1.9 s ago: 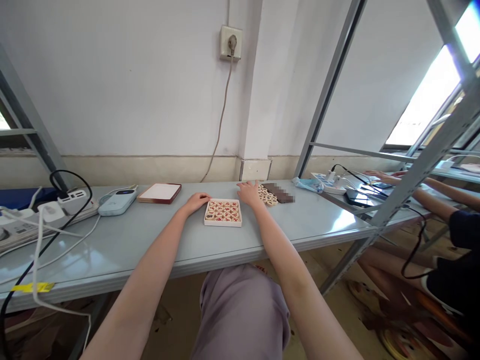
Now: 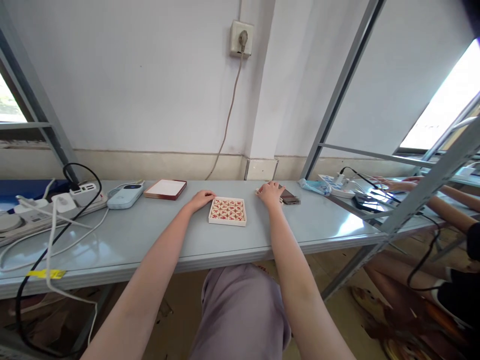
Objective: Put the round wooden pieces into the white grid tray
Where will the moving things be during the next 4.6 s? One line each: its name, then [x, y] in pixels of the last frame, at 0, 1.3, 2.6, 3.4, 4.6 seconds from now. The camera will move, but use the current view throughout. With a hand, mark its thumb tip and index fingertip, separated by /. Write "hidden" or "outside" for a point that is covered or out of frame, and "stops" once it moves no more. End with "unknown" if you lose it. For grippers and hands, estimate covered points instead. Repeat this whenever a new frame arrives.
round wooden piece: hidden [227, 197] [247, 188] hidden hidden
round wooden piece: hidden hidden hidden [230, 197] [253, 188]
left hand: [215, 197]/[217, 199] [206, 194]/[206, 195] stops
right hand: [259, 192]/[262, 190] [227, 197]/[226, 197] [251, 192]/[245, 190] [229, 199]/[229, 195] [252, 187]/[253, 188]

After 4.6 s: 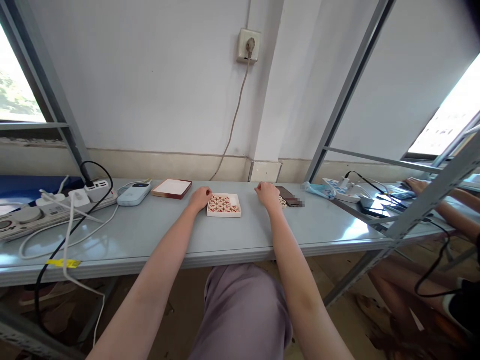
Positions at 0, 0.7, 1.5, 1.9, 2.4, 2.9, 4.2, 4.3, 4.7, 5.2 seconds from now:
round wooden piece: hidden [237, 199] [267, 206] [269, 204] [272, 205] [269, 205] hidden hidden hidden hidden
round wooden piece: hidden hidden [235, 211] [235, 211] [235, 211] [235, 211] [278, 207] [277, 209] [281, 209] hidden
right hand: [256, 189]/[258, 190] [236, 200]/[238, 198] [268, 205]/[268, 203] [266, 202]/[269, 202] [270, 204]/[273, 205] [266, 202]/[267, 203] [276, 206]/[280, 206] [277, 207]/[281, 208] [279, 210]/[283, 210] [236, 200]/[232, 199]

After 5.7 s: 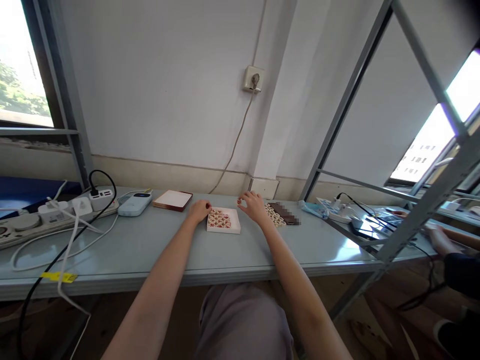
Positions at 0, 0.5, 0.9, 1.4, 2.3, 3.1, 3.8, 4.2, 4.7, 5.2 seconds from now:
round wooden piece: [239, 202] [252, 212] [254, 210] hidden hidden hidden hidden hidden hidden hidden
round wooden piece: hidden hidden hidden hidden [232, 214] [253, 211] hidden hidden hidden hidden
round wooden piece: hidden hidden hidden hidden hidden hidden [230, 217] [258, 218] [260, 218] hidden
right hand: [239, 205]/[240, 202] [254, 213]/[251, 211] [256, 211]/[254, 207] [236, 213]/[233, 210] [231, 215]/[232, 212] [255, 213]/[251, 211] [232, 218]/[232, 216] [258, 220]/[258, 218] [260, 219]/[258, 219] [233, 226]/[227, 224]

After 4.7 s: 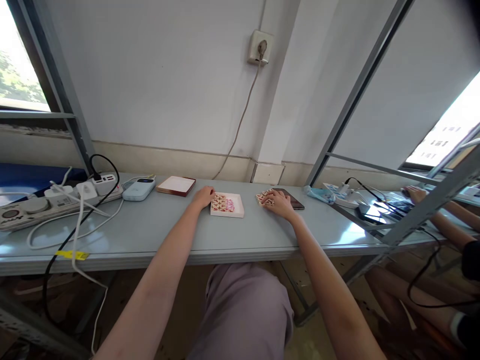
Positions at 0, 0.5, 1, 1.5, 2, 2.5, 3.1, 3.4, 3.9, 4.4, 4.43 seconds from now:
round wooden piece: hidden [230, 209] [229, 209] [263, 208] [269, 208] hidden hidden hidden hidden hidden hidden
round wooden piece: hidden hidden hidden hidden hidden [228, 199] [231, 197] [266, 211] [274, 212] hidden hidden
right hand: [265, 204]/[263, 204] [237, 210]/[231, 209] [236, 213]/[229, 210] [263, 210]/[264, 207] [271, 209]/[272, 207] [233, 203]/[228, 199] [232, 200]/[231, 197] [268, 212]/[266, 209] [276, 213]/[276, 213] [225, 205]/[222, 200] [225, 205]/[221, 201]

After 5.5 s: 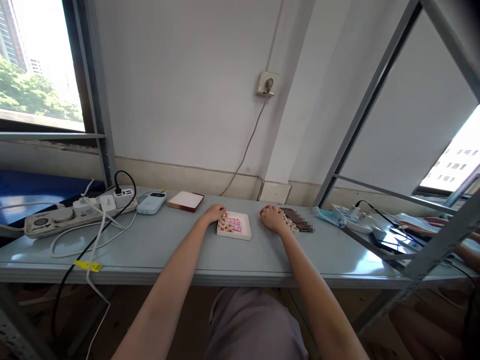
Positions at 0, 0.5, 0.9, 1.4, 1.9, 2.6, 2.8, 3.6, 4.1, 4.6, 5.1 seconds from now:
round wooden piece: hidden [229, 222] [232, 224] [250, 216] [261, 219] hidden hidden hidden hidden hidden hidden
round wooden piece: hidden hidden hidden hidden hidden [229, 229] [232, 228] [266, 226] hidden hidden hidden
round wooden piece: hidden hidden hidden hidden hidden hidden hidden hidden [229, 216] [233, 217] [268, 227]
right hand: [261, 215]/[261, 214] [234, 226]/[227, 223] [237, 228]/[231, 223] [250, 217]/[251, 215] [263, 221]/[262, 219] [234, 231]/[230, 231] [235, 232]/[233, 228] [265, 225]/[267, 224] [231, 221]/[229, 219] [234, 218]/[234, 217] [269, 228]/[270, 227]

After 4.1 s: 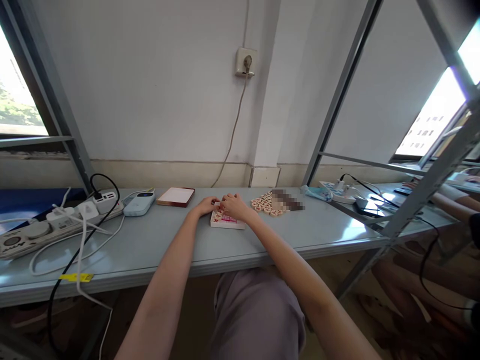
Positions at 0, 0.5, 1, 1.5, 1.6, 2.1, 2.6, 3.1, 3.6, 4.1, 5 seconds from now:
round wooden piece: [222, 206] [226, 207] [261, 211] [263, 213] [262, 213] hidden hidden hidden hidden hidden hidden
round wooden piece: hidden hidden hidden hidden hidden [220, 214] [257, 214] [272, 217] [277, 217] [282, 216] hidden
right hand: [224, 211]/[222, 208] [227, 208]/[227, 206] [262, 212]/[263, 210] [263, 212]/[265, 211] [264, 212]/[266, 211] [223, 212]/[219, 212] [259, 215]/[257, 212] [275, 221]/[269, 215] [280, 221]/[279, 219] [285, 220]/[283, 217] [234, 220]/[224, 215]

